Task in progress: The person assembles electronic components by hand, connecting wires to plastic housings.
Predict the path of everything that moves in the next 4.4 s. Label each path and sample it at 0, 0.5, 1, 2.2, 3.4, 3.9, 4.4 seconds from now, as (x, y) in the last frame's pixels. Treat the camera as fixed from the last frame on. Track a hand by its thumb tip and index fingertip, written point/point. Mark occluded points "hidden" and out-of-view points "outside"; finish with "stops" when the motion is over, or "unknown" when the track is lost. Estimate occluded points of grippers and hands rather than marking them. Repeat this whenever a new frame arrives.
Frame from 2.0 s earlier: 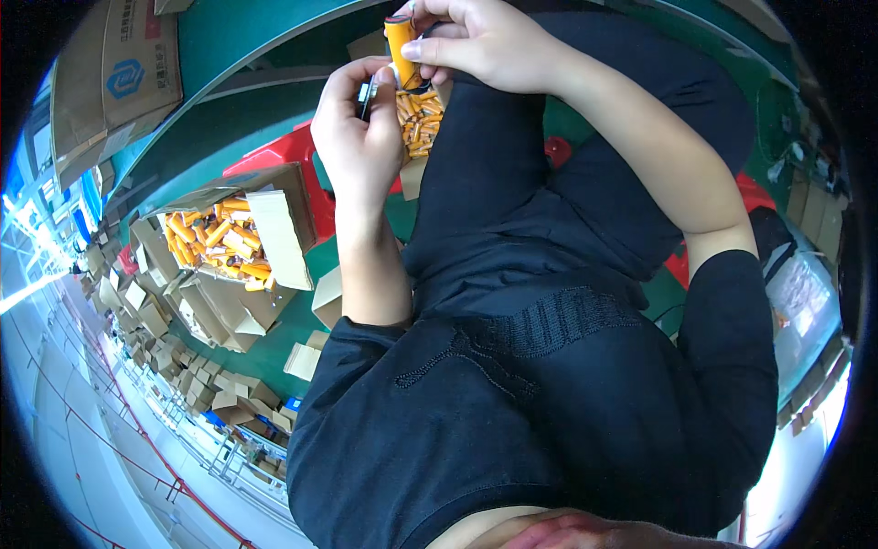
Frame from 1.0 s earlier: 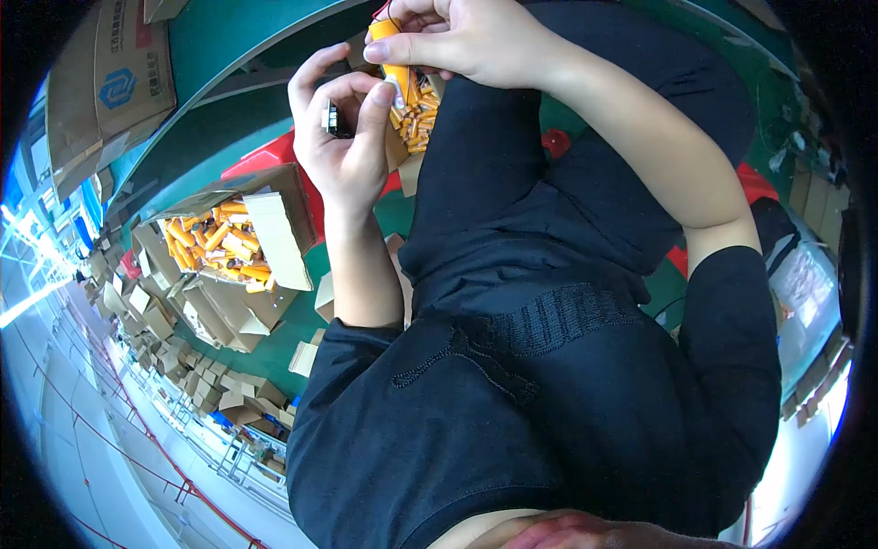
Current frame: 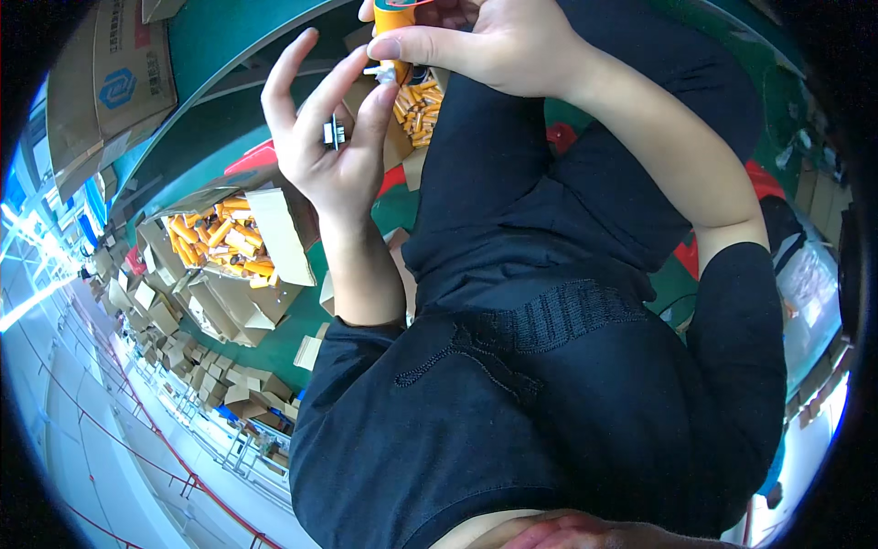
orange cylindrical battery with wire lead: (395, 30) (397, 27) outside (403, 16) (406, 34) (425, 15) (425, 16)
small black circuit board: (333, 132) (368, 116) (382, 154) (329, 117) (409, 72) (375, 78) (381, 83)
small white sticker label: (383, 71) (385, 60) (414, 110) (379, 54) hidden (399, 46) (405, 47)
left hand: (387, 80)/(360, 72) (391, 67)/(378, 67) (410, 97)/(404, 91) (392, 67)/(369, 62) (411, 70)/(396, 46) (404, 65)/(395, 48) (410, 61)/(397, 49)
right hand: (376, 46)/(370, 24) (387, 42)/(390, 21) (417, 6)/outside (394, 31)/(386, 13) (405, 41)/(395, 23) (419, 21)/outside (415, 24)/outside

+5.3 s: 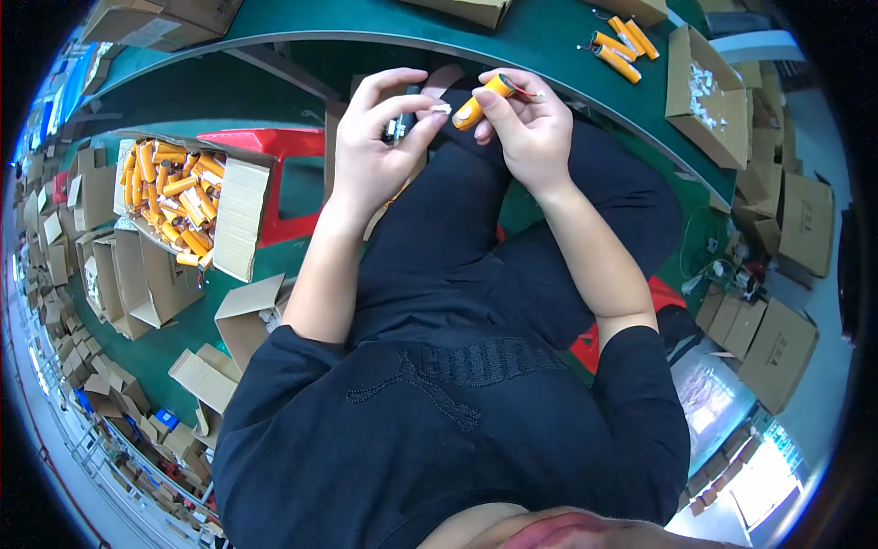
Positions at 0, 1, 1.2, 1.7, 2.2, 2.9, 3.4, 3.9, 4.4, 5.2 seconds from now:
orange cylindrical battery with wire lead: (481, 103) (477, 113) (490, 101) (477, 107) (471, 117) (503, 115) (503, 118) (545, 95) (738, 119) (749, 122)
small black circuit board: (397, 129) (417, 106) (384, 119) (424, 140) (437, 129) (377, 121) (401, 142) (369, 129) (445, 171) (512, 223)
small white sticker label: (439, 108) (434, 104) (433, 104) (457, 116) (447, 114) (434, 112) (446, 122) (493, 86) hidden hidden
left hand: (436, 115)/(434, 106) (421, 115)/(421, 101) (428, 118)/(426, 108) (454, 128)/(452, 114) (463, 134)/(457, 123) (422, 116)/(437, 116) (439, 130)/(454, 112) (406, 125)/(414, 105) (483, 178)/(477, 175) (538, 238)/(529, 217)
right hand: (478, 99)/(482, 79) (476, 103)/(481, 85) (488, 95)/(489, 76) (470, 106)/(475, 83) (461, 114)/(463, 97) (493, 91)/(483, 81) (455, 118)/(459, 104) (509, 81)/(503, 80) (721, 104)/(726, 102) (722, 97)/(730, 98)

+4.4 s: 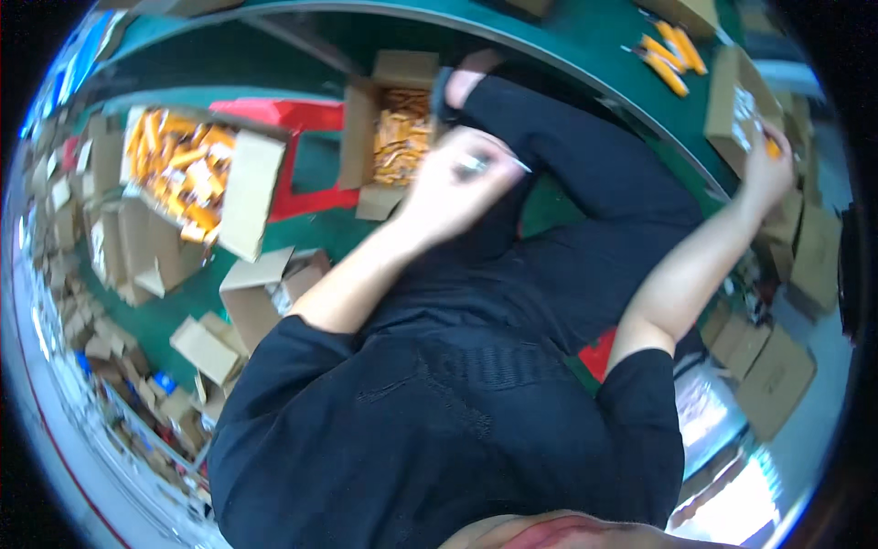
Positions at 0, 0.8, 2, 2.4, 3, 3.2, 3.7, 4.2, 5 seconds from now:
orange cylindrical battery with wire lead: (772, 147) (782, 151) (772, 147) (770, 145) (772, 149) (774, 147) (768, 143) (778, 144) (778, 121)
small black circuit board: (472, 166) (538, 227) (510, 226) stops
left hand: (513, 177)/(506, 174) (563, 247)/(556, 224) (541, 240)/(541, 223) unknown
right hand: (757, 128)/(763, 127) (758, 121)/(766, 123) (754, 120)/(760, 128) (751, 120)/(760, 128) (754, 125)/(765, 128) (758, 122)/(772, 127) (755, 121)/(769, 130) (756, 119)/(778, 126) (763, 108)/(773, 117)

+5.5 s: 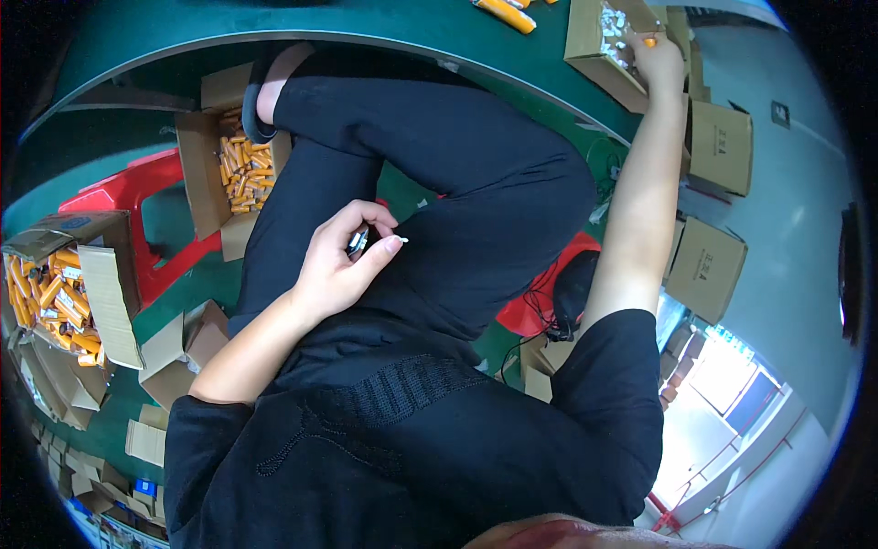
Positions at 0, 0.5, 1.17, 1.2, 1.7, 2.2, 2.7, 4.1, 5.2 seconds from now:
orange cylindrical battery with wire lead: (650, 43) (625, 124) (417, 203) (420, 200) (444, 133) (728, 170) (483, 152) (474, 364) (474, 367)
small black circuit board: (358, 240) (311, 202) (278, 218) (280, 216) (299, 216) (232, 314) (188, 338) (378, 398) (327, 369)
left hand: (397, 244)/(391, 227) (348, 203)/(370, 201) (340, 208)/(337, 207) (343, 207)/(339, 206) (346, 209)/(350, 206) (271, 296)/(285, 295) (217, 313)/(225, 319) (441, 336)/(441, 355) (409, 344)/(374, 255)
right hand: (631, 38)/(639, 47) (649, 79)/(620, 55) (335, 224)/(355, 163) (339, 218)/(360, 159) (407, 114)/(418, 101) (728, 136)/(751, 152) (467, 125)/(457, 131) (508, 317)/(465, 329) (399, 373)/(417, 337)

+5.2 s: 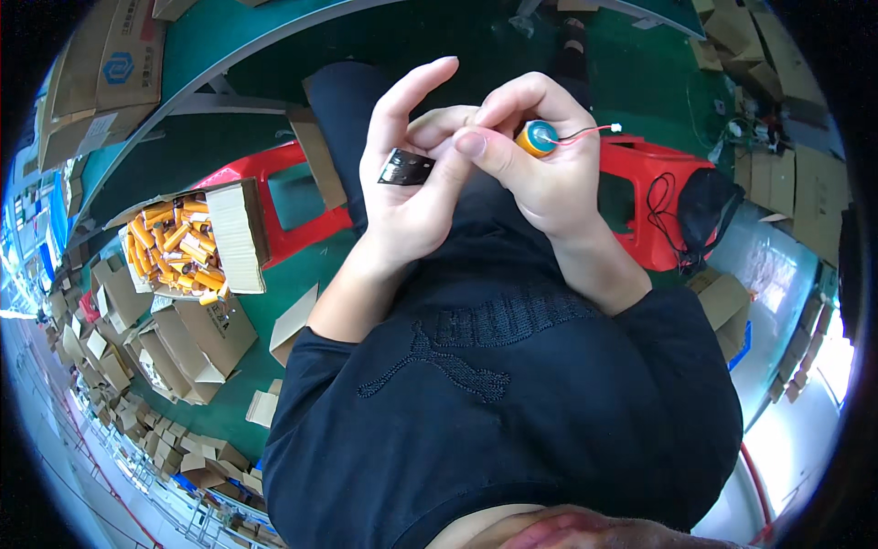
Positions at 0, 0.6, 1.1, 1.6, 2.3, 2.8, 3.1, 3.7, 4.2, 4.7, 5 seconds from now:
orange cylindrical battery with wire lead: (536, 139) (542, 128) (542, 154) (524, 131) (525, 135) (558, 83) (543, 102) (536, 136) (550, 126) (541, 155) (523, 165)
small black circuit board: (406, 167) (394, 144) (403, 138) (428, 149) (404, 136) (422, 90) (421, 93) (429, 112) (408, 115) (436, 145) (449, 160)
left hand: (480, 144)/(423, 57) (436, 145)/(443, 70) (430, 132)/(456, 119) (463, 141)/(488, 135) (430, 118)/(458, 137) (455, 80)/(448, 100) (472, 87)/(458, 75) (496, 116)/(467, 72) (417, 91)/(442, 65) (430, 91)/(458, 58) (442, 111)/(446, 68)
right hand: (463, 146)/(471, 108) (562, 73)/(492, 77) (475, 149)/(476, 116) (513, 94)/(497, 92) (538, 68)/(513, 88) (539, 52)/(541, 45) (514, 96)/(521, 83) (488, 138)/(488, 111) (510, 127)/(509, 105) (509, 158)/(506, 138) (487, 171)/(480, 161)

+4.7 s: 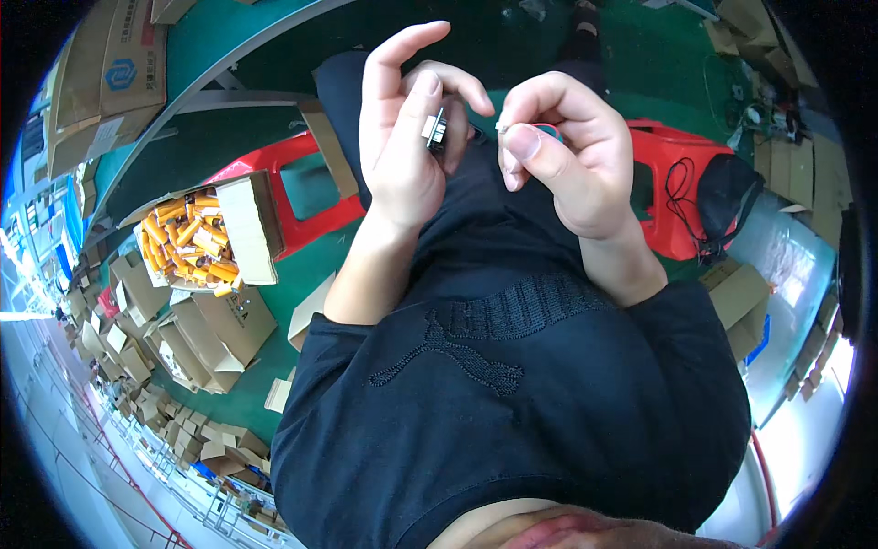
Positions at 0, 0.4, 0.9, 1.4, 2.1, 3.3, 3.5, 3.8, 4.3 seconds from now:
orange cylindrical battery with wire lead: (543, 136) (526, 147) (525, 150) (526, 153) (524, 152) (533, 185) (485, 159) (431, 134) (376, 113)
small black circuit board: (434, 129) (447, 145) (451, 152) (452, 153) (457, 158) (459, 171) (454, 189) (436, 189) (316, 200)
left hand: (423, 74)/(452, 38) (438, 94)/(439, 49) (440, 103)/(446, 65) (439, 106)/(451, 69) (448, 122)/(485, 81) (436, 152)/(462, 113) (426, 168)/(446, 133) (404, 166)/(418, 151) (270, 191)/(341, 166)
right hand: (509, 141)/(505, 120) (489, 155)/(480, 145) (486, 157)/(478, 146) (487, 160)/(478, 149) (485, 157)/(478, 154) (490, 186)/(487, 184) (479, 191)/(477, 195) (457, 206)/(462, 215) (366, 77)/(352, 82)

